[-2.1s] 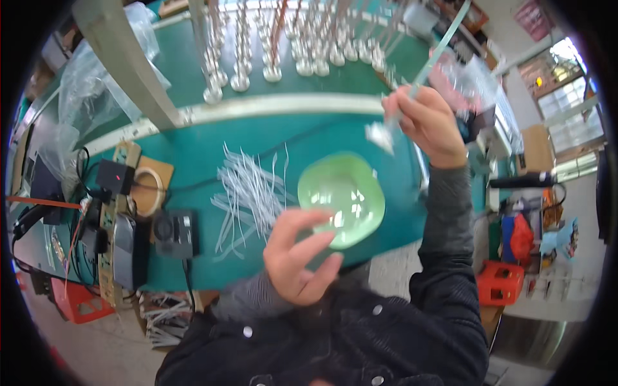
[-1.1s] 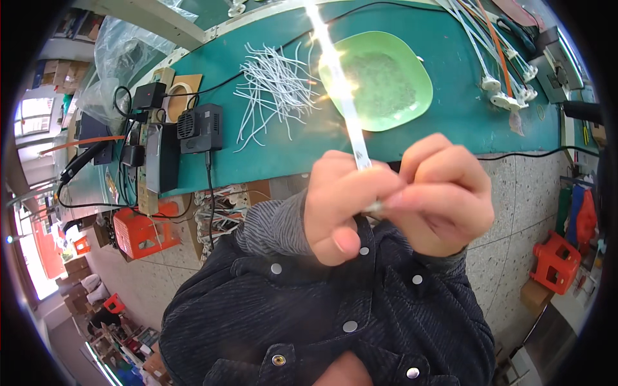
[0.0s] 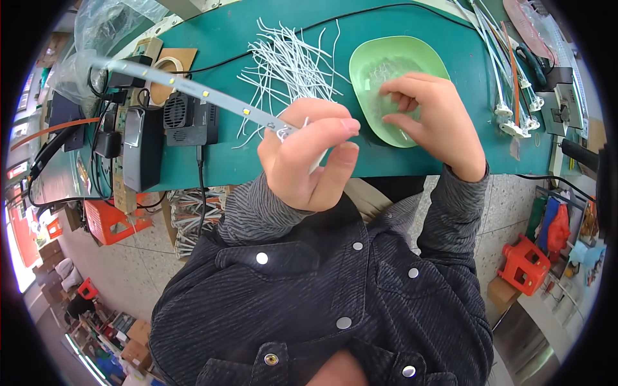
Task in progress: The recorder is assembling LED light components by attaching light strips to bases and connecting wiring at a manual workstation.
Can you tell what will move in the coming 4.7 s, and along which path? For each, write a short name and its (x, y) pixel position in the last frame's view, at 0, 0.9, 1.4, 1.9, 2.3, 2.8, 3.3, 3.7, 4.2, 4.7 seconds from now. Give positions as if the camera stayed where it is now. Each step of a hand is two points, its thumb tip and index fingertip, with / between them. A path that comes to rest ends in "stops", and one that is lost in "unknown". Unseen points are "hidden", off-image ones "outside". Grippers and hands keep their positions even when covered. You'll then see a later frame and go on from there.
LED strip with round white base: (237, 108) (352, 59) (353, 42) (326, 32) (360, 47) (436, 120) (459, 138) (464, 148) (431, 122) (459, 131)
left hand: (358, 141)/(346, 117) (394, 105)/(396, 95) (417, 104)/(413, 93) (391, 93)/(377, 82) (408, 118)/(394, 103) (461, 270)/(456, 106) (417, 337)/(478, 138) (397, 356)/(494, 160) (418, 331)/(471, 156) (377, 325)/(494, 168)
right hand: (393, 115)/(389, 93) (414, 112)/(415, 106) (428, 98)/(431, 88) (417, 97)/(414, 81) (422, 119)/(431, 106) (458, 168)/(480, 182) (462, 225)/(471, 220) (432, 200)/(477, 227) (438, 202)/(454, 229) (425, 221)/(463, 234)

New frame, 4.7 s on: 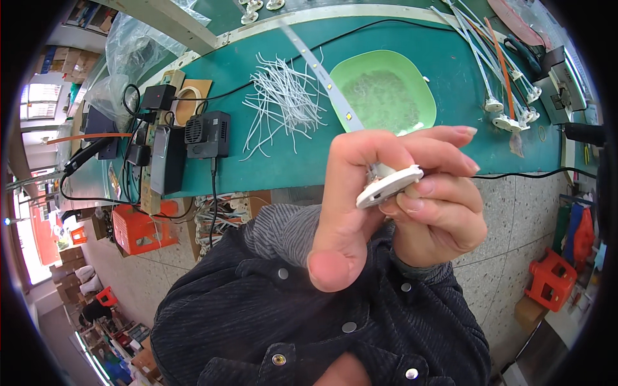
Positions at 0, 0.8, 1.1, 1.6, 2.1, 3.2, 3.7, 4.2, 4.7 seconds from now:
bunch of white and orange LED strips with bases: (500, 75) (500, 75) (500, 75) (491, 48) (505, 58) hidden outside outside outside
left hand: (291, 273)/(425, 139) (376, 163)/(368, 107) (366, 167)/(373, 132) (367, 136)/(369, 132) (465, 66)/(445, 59) unknown
right hand: (367, 201)/(394, 204) (476, 78)/(489, 84) (473, 64)/(504, 50) (461, 69)/(480, 34) (478, 58)/(482, 51) outside (395, 13)/outside outside outside

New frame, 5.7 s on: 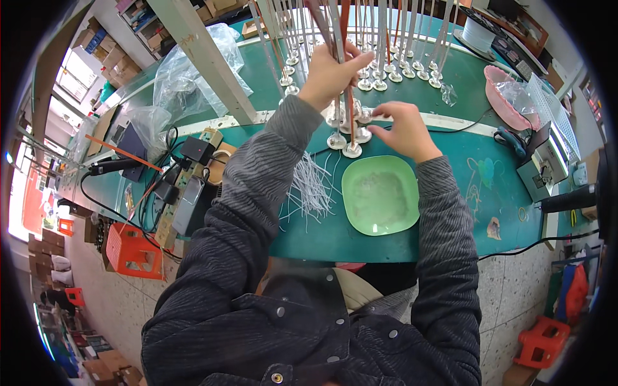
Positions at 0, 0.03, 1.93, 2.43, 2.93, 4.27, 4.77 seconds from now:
bunch of white and orange LED strips with bases: (342, 77) (338, 78) (321, 100) (302, 107) (281, 116) hidden hidden
white twist tie: hidden hidden hidden hidden (335, 165) (364, 137) (384, 155)
left hand: (370, 58)/(359, 58) (368, 61)/(357, 61) (330, 12)/(331, 1) unknown
right hand: (372, 128)/(376, 114) (372, 126)/(375, 111) (265, 14)/(288, 8) (349, 181)/(344, 149) (344, 164)/(333, 158) (388, 137)/(379, 133) (309, 199)/(341, 169)

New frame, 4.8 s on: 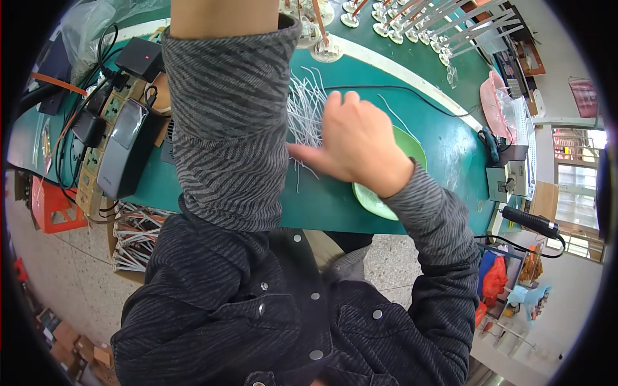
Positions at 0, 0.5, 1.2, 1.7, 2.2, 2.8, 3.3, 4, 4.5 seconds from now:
bunch of white and orange LED strips with bases: hidden hidden (436, 3) (417, 7) (452, 17) (432, 22) (437, 29) (441, 35) (451, 42)
white twist tie: (395, 115) (395, 115) (422, 104) (512, 72) (390, 75) (439, 57) (484, 44) (451, 33) hidden
right hand: (298, 145)/(345, 116) (306, 132)/(316, 116) (432, 121)/(434, 118) (511, 83)/(508, 67) (401, 80)/(400, 81) (514, 83)/(511, 79) (486, 44)/(482, 38) (458, 36)/(452, 26) (458, 42)/(451, 33)

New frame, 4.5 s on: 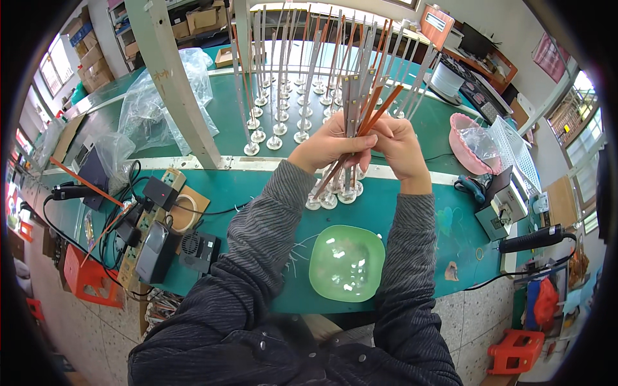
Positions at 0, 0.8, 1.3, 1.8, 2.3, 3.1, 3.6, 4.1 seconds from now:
bunch of white and orange LED strips with bases: (351, 137) (341, 134) (331, 128) (364, 128) (335, 126) (335, 126) (341, 122) (340, 108)
white twist tie: hidden hidden hidden hidden (343, 125) (341, 140) (352, 138) (351, 129)
left hand: (375, 139)/(384, 132) (360, 121)/(355, 132) (349, 126)/(353, 124) (386, 126)/(385, 125) (345, 132)/(339, 129) (354, 104)/(355, 113) (360, 99)/(357, 120) (358, 87)/(359, 106)
right hand: (366, 129)/(358, 124) (422, 261)/(427, 260) (367, 138)/(362, 118) (335, 141)/(342, 128) (367, 120)/(374, 120) (360, 127)/(358, 123) (362, 137)/(359, 133) (353, 132)/(354, 119)

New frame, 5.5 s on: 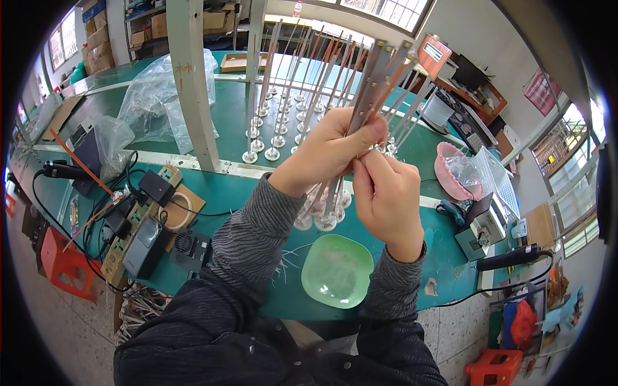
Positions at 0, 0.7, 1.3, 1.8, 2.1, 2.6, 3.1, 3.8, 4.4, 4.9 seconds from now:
bunch of white and orange LED strips with bases: (353, 140) (345, 141) (338, 140) (333, 143) (347, 144) (351, 149) (356, 159) (353, 148) (348, 145) (350, 144)
white twist tie: (372, 149) hidden hidden hidden (361, 158) (360, 165) (356, 166) (351, 168) hidden hidden
left hand: (381, 117)/(380, 144) (368, 139)/(361, 150) (356, 124)/(356, 135) (351, 117)/(352, 130) (370, 118)/(378, 127) (371, 122)/(383, 132) (381, 138)/(389, 147) (381, 123)/(390, 147) (385, 140)/(384, 142) (374, 152)/(378, 126)
right hand: (359, 161)/(358, 162) (360, 140)/(391, 104) (351, 134)/(344, 161) (351, 144)/(352, 138) (368, 143)/(369, 138) (375, 164)/(374, 153) (375, 174)/(379, 167) (363, 170)/(364, 166) (362, 153)/(362, 153) (373, 148)/(364, 140)

